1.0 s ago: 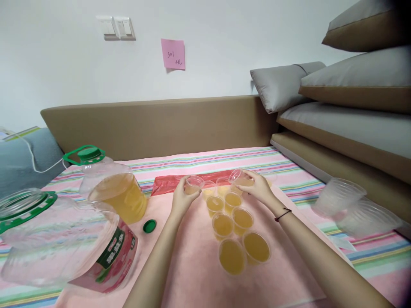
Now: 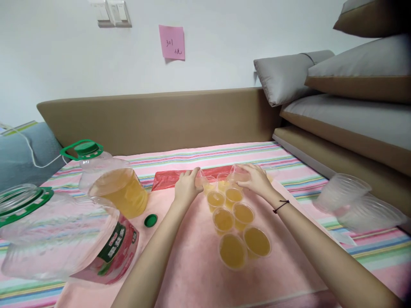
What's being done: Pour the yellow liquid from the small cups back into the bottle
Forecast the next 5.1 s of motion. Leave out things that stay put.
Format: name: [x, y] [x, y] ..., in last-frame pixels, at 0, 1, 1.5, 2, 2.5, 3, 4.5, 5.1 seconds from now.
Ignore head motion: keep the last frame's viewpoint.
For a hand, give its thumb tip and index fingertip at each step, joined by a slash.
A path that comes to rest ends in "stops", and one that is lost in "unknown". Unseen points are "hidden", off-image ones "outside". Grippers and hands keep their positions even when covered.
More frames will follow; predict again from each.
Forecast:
small clear plastic cup: [200, 181] [205, 176] [202, 176] [201, 186] [241, 227] [277, 266] [375, 205] [383, 208]
small clear plastic cup: [238, 176] [232, 173] [232, 171] [240, 175] [285, 224] [294, 270] [385, 203] [388, 205]
left hand: [198, 186]/[200, 170] [200, 177]/[213, 169] [199, 177]/[207, 167] [210, 190]/[200, 179] [266, 245]/[248, 212] [295, 285]/[271, 239] [209, 224]/[182, 195] [198, 225]/[175, 202]
right hand: [239, 181]/[235, 166] [236, 174]/[221, 168] [237, 172]/[223, 165] [237, 178]/[240, 165] [272, 237]/[262, 195] [314, 297]/[300, 202] [377, 206]/[389, 177] [359, 194]/[368, 172]

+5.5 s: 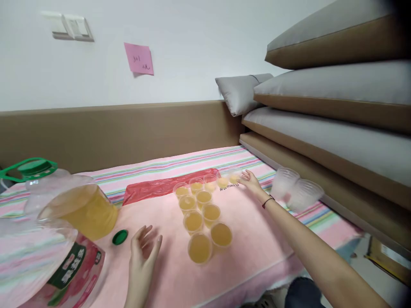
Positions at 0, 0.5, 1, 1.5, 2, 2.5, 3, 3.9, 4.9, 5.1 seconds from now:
small clear plastic cup: [234, 178] [234, 177] [221, 173] [207, 177] [205, 176] [204, 175] [204, 176] [217, 179] [316, 180] [312, 188]
left hand: [160, 236]/[146, 227] [163, 234]/[150, 226] [170, 237]/[164, 227] [172, 246]/[172, 230] [171, 247]/[170, 231] [170, 247]/[170, 231] [170, 247]/[170, 231] [171, 242]/[169, 228] [172, 239]/[165, 226] [172, 240]/[165, 226]
right hand: [235, 179]/[241, 167] [232, 178]/[237, 171] [220, 175]/[224, 161] [207, 182]/[206, 167] [208, 181]/[203, 167] [208, 179]/[200, 167] [208, 180]/[198, 169] [214, 178]/[220, 169] [311, 181]/[326, 175] [306, 184]/[325, 175]

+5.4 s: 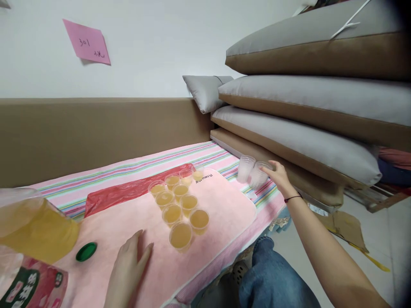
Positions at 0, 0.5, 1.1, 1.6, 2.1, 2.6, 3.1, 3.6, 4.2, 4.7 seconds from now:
small clear plastic cup: [198, 174] [198, 174] [201, 175] [204, 175] [180, 171] [168, 178] [168, 178] [167, 177] [169, 176] [193, 176]
left hand: [151, 242]/[142, 233] [149, 248]/[145, 237] [148, 251]/[146, 237] [148, 250]/[146, 236] [147, 253]/[147, 237] [149, 254]/[148, 239] [149, 255]/[148, 238] [149, 255]/[147, 238] stops
right hand: [262, 165]/[268, 160] [202, 180]/[206, 171] [197, 176]/[202, 168] [202, 174]/[207, 167] [177, 173]/[180, 163] [170, 184]/[166, 172] [171, 183]/[164, 173] [170, 182]/[162, 173] [167, 181]/[166, 169] [191, 182]/[189, 169]

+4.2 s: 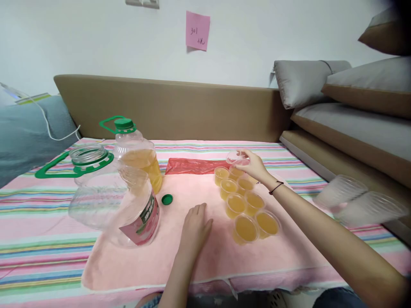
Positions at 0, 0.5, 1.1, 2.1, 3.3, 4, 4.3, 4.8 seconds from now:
small clear plastic cup: [238, 161] [265, 170] [262, 171] [364, 207] [362, 204] hidden hidden hidden
small clear plastic cup: [251, 174] [251, 174] [251, 174] [251, 174] [251, 174] [251, 174] [254, 175] [282, 191]
right hand: [235, 165]/[236, 153] [262, 175]/[263, 161] [264, 175]/[248, 170] [320, 202]/[328, 202] [318, 204]/[338, 207] [254, 181]/[258, 172] [253, 170]/[253, 169] [279, 194]/[283, 178]

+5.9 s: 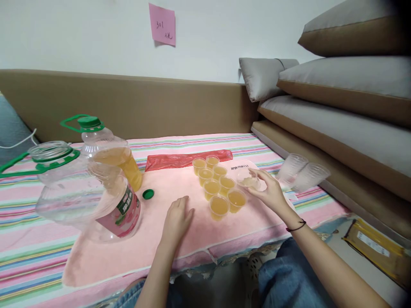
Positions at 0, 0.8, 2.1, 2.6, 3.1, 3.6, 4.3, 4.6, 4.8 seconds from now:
small clear plastic cup: [249, 182] [239, 173] [217, 162] [230, 160] [233, 163] [230, 159] [220, 154] [223, 151] [226, 153]
right hand: [247, 186]/[248, 171] [240, 178]/[238, 165] [220, 166]/[214, 156] [228, 165]/[229, 155] [235, 168]/[230, 157] [231, 164]/[229, 153] [222, 158]/[217, 148] [221, 155]/[223, 145] [224, 159]/[225, 147]

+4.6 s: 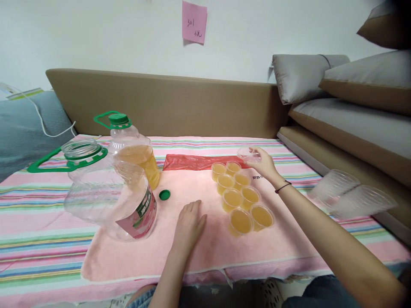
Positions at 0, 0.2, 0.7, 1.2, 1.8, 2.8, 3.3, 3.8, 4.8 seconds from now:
small clear plastic cup: [249, 157] [253, 160] [249, 185] [264, 182] [270, 182] [371, 195] [365, 195] [367, 195] hidden
right hand: [245, 161]/[247, 150] [249, 167]/[251, 153] [255, 190]/[244, 176] [266, 186]/[260, 173] [268, 183]/[254, 180] [333, 188]/[345, 187] [333, 190]/[347, 195] [332, 193]/[354, 194] [270, 224]/[271, 201]

